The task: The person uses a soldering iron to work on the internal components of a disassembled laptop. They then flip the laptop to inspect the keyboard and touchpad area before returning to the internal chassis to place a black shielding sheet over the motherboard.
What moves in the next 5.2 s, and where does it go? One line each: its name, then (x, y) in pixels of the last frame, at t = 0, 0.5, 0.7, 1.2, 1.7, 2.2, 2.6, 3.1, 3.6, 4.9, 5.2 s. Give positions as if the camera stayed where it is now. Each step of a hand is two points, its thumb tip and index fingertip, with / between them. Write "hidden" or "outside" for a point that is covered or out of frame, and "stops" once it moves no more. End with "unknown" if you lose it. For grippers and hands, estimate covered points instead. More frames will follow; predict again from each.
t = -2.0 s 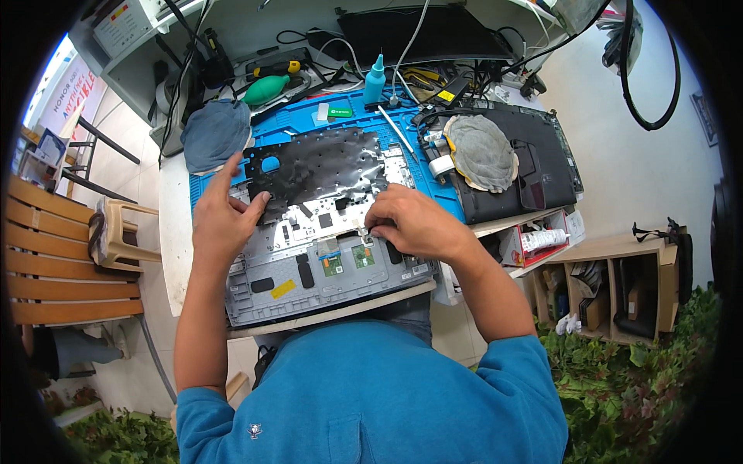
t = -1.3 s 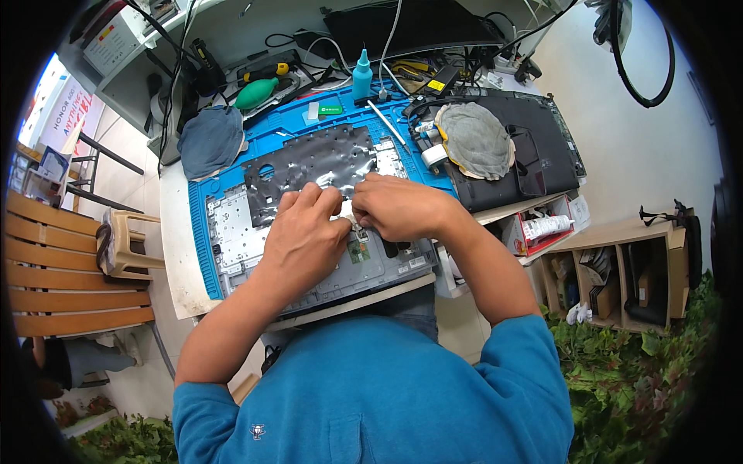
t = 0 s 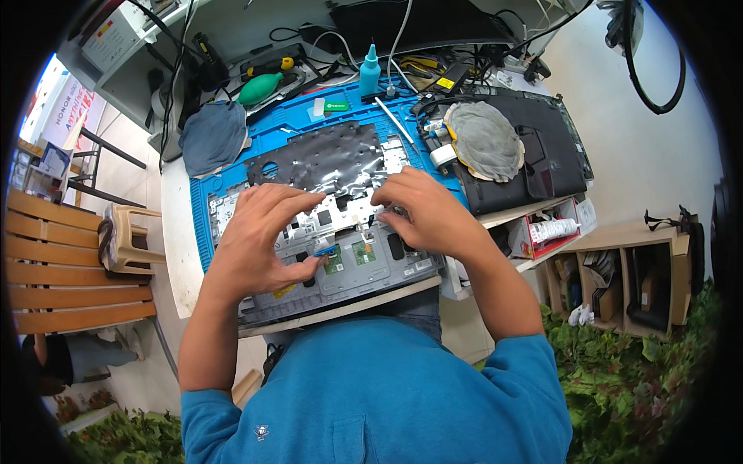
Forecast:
left hand: (313, 261)/(319, 201) (312, 294)/(301, 252) (305, 293)/(293, 248) (293, 285)/(281, 246) (305, 274)/(301, 243) (314, 279)/(309, 237) (310, 284)/(304, 246) (271, 260)/(260, 229) (240, 246)/(225, 224) (255, 182)/(254, 184) (266, 191)/(263, 189)
right hand: (384, 219)/(382, 208) (391, 247)/(384, 229) (395, 250)/(386, 229) (397, 237)/(396, 217) (384, 218)/(379, 208) (384, 231)/(368, 223) (386, 231)/(369, 224) (418, 202)/(416, 196) outside (381, 146)/(389, 142) (396, 144)/(399, 137)

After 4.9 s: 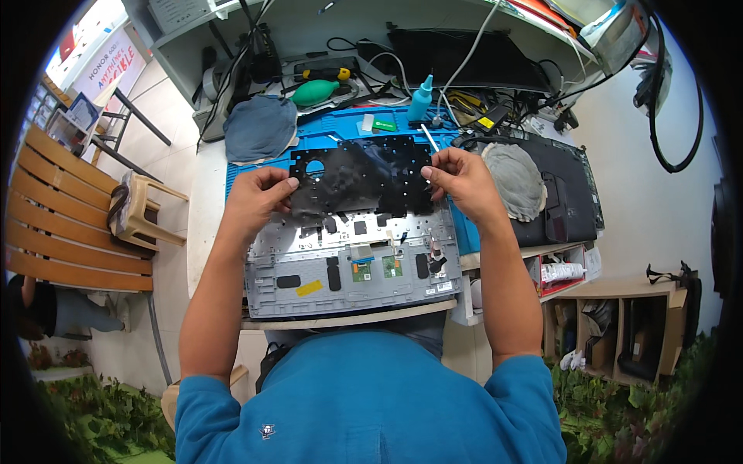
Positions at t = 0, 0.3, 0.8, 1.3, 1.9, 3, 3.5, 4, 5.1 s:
black shielding sheet: (361, 177) (370, 181) (370, 190) (368, 192) (368, 194) (367, 199) stops
left hand: (296, 181)/(293, 183) (305, 191)/(300, 189) (308, 203)/(304, 192) (305, 202)/(302, 191) (307, 203)/(305, 193) (307, 208)/(304, 196) (305, 209)/(302, 196) (307, 214)/(304, 197) (311, 226)/(301, 176)
right hand: (421, 170)/(427, 168) (434, 171)/(437, 165) (433, 177)/(434, 167) (428, 190)/(429, 176) (404, 240)/(404, 234) (408, 245)/(405, 234) (403, 236)/(406, 227) (428, 219)/(437, 188) (392, 254)/(392, 232)

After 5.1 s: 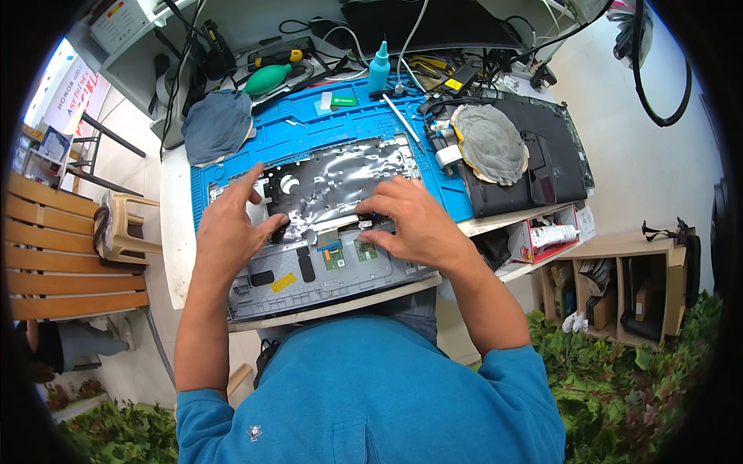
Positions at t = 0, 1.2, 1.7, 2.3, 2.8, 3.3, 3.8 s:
left hand: (279, 218)/(262, 167) (361, 243)/(356, 211) (357, 239)/(359, 215) (336, 227)/(332, 221) (339, 224)/(336, 219) (342, 225)/(341, 220) (339, 232)/(354, 229)
right hand: (366, 235)/(363, 212) (361, 236)/(360, 217) (378, 239)/(363, 195) (364, 229)/(365, 221) (374, 241)/(370, 231) (380, 241)/(373, 227) (379, 244)/(372, 222)

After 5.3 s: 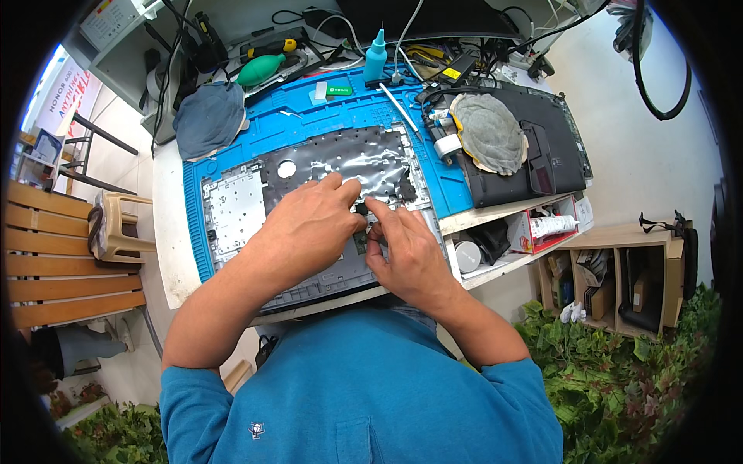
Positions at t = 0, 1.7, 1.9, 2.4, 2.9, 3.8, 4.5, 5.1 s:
left hand: (336, 232)/(359, 226) (333, 245)/(361, 240) (323, 245)/(359, 238) (324, 234)/(376, 171) (300, 255)/(302, 165) (270, 176)/(259, 161) (276, 193)/(264, 151) (270, 196)/(257, 151)
right hand: (377, 242)/(371, 200) (395, 248)/(379, 235) (394, 254)/(375, 235) (401, 236)/(386, 220) (384, 215)/(370, 196) (398, 208)/(379, 197) (380, 218)/(378, 205) (377, 221)/(373, 204)

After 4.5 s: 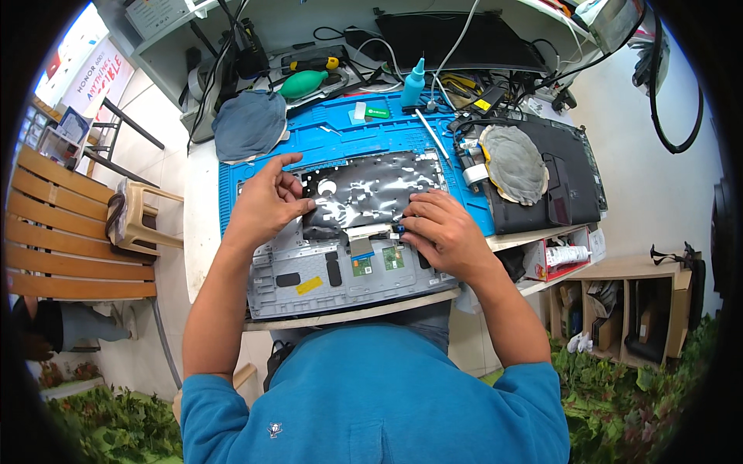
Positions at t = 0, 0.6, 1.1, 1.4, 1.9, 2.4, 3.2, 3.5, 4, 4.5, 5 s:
left hand: (310, 204)/(301, 163) (304, 207)/(294, 162) (307, 205)/(292, 160) (305, 202)/(288, 158) (312, 213)/(296, 158) (315, 215)/(296, 153) (322, 219)/(289, 140) (317, 220)/(288, 142) stops
right hand: (407, 237)/(407, 225) (405, 240)/(403, 224) (412, 226)/(410, 216) (416, 228)/(415, 220) (416, 239)/(416, 233) (444, 210)/(448, 187) (431, 211)/(447, 185) (422, 205)/(442, 190) (445, 203)/(437, 191) (438, 206)/(444, 198) (433, 207)/(442, 192)

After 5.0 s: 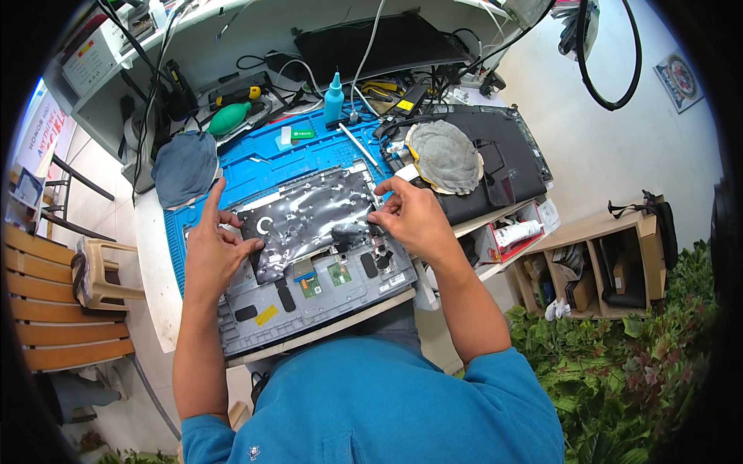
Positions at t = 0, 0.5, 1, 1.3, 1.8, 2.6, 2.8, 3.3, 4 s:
right hand: (371, 216)/(378, 199) (370, 221)/(378, 207) (374, 224)/(376, 200) (372, 223)/(376, 200) (373, 223)/(373, 204) (373, 223)/(371, 208) (372, 224)/(371, 207) (373, 222)/(365, 201) (358, 210)/(355, 197)

